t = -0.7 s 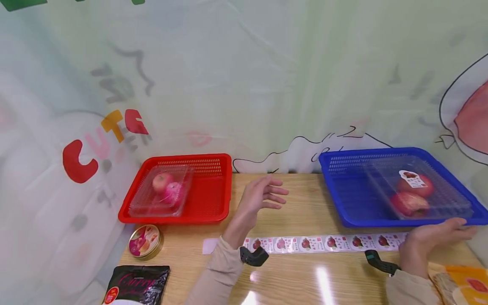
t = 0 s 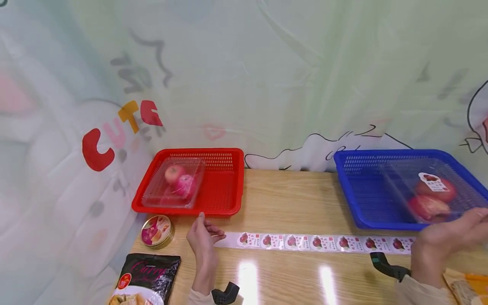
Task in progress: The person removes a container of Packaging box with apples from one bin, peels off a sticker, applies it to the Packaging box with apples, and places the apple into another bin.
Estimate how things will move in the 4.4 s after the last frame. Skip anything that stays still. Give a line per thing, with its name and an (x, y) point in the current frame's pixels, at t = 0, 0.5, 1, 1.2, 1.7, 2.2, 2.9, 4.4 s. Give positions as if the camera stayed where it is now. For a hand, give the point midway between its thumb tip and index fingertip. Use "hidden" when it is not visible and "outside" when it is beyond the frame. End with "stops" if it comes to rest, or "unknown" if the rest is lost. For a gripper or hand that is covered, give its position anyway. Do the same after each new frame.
clear plastic box with two pink apples: (175, 182) (175, 182) (175, 182) (175, 182) (175, 182) (175, 182) (174, 182) (235, 165)
left hand: (218, 215) (198, 212) (199, 211) (199, 210) (200, 210) (200, 209) (199, 207) (195, 209)
right hand: outside (333, 162) (249, 160) (234, 159) (222, 168) (211, 175) (200, 177) (268, 153)

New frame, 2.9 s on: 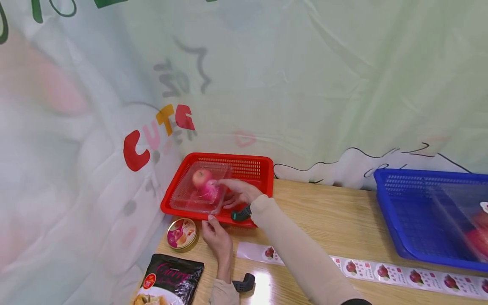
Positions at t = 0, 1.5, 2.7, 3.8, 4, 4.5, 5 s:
clear plastic box with two pink apples: (202, 186) (267, 176) (316, 198) (327, 209) stops
right hand: (227, 184) (303, 165) (361, 204) (358, 227) (358, 228) (358, 231) (353, 232)

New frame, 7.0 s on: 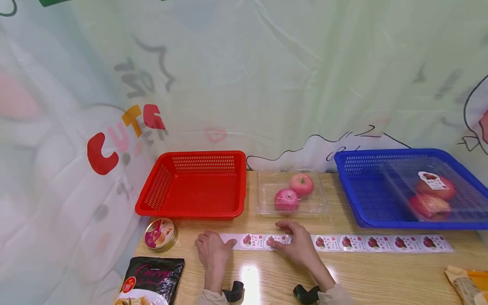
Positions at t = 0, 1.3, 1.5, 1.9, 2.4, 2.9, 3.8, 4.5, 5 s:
left hand: (235, 238) (249, 231) (250, 230) (250, 227) (256, 230) (260, 235) stops
right hand: (284, 233) (281, 235) (276, 235) (266, 237) stops

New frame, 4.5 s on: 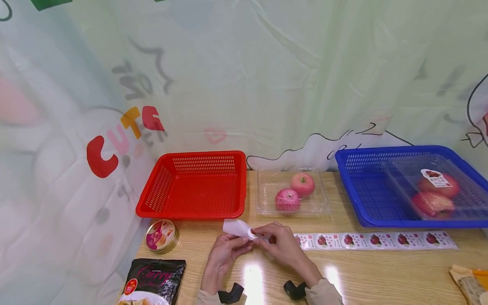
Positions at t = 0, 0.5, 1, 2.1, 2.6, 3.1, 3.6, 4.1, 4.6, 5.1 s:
white fruit label sticker: (256, 235) (256, 236) (259, 236) (266, 227) (262, 226) (257, 229) (258, 226) (261, 224) (271, 222) (274, 213)
left hand: (261, 235) (262, 236) (261, 236) (259, 237) (251, 245) (263, 227) (269, 225) (267, 228) (274, 227) (276, 215)
right hand: (265, 235) (263, 236) (268, 235) (278, 226) (278, 224) (274, 227) (273, 230) (283, 220) (290, 219) (297, 213)

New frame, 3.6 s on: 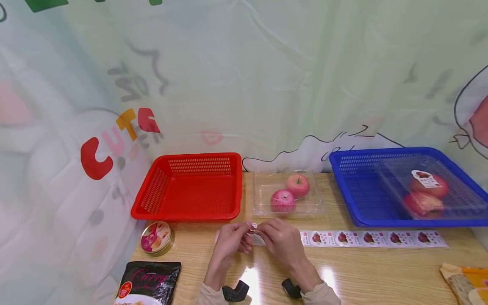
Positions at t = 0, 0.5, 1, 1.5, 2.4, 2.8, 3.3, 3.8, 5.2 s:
white fruit label sticker: (254, 227) (257, 225) (266, 223) (270, 214) (284, 182) stops
left hand: (264, 226) (262, 229) (269, 228) (272, 216) (285, 184) (284, 183) (284, 184) (285, 184) (282, 180)
right hand: (268, 230) (278, 220) (285, 220) (292, 214) (305, 183) (305, 183) (305, 184) (305, 185) (343, 175)

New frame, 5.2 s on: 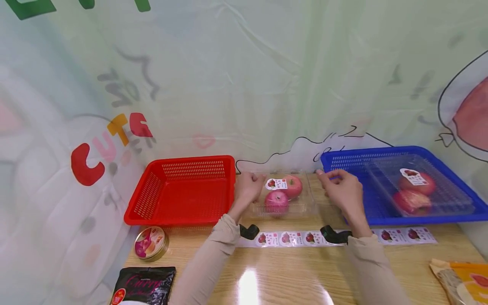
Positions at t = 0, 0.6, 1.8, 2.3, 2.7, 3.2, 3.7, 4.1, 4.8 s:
clear plastic box with two pink apples: (281, 195) (281, 195) (280, 194) (273, 192) (271, 190) (281, 187) (310, 181) (341, 176) (367, 175)
white fruit label sticker: (276, 184) (276, 184) (276, 185) (269, 183) (270, 181) (277, 176) (303, 168) (334, 159) (365, 161)
left hand: (274, 181) (287, 217) (284, 208) (276, 207) (273, 203) (274, 196) (289, 183) (311, 168) (335, 160)
right hand: (333, 175) (455, 213) (425, 219) stops

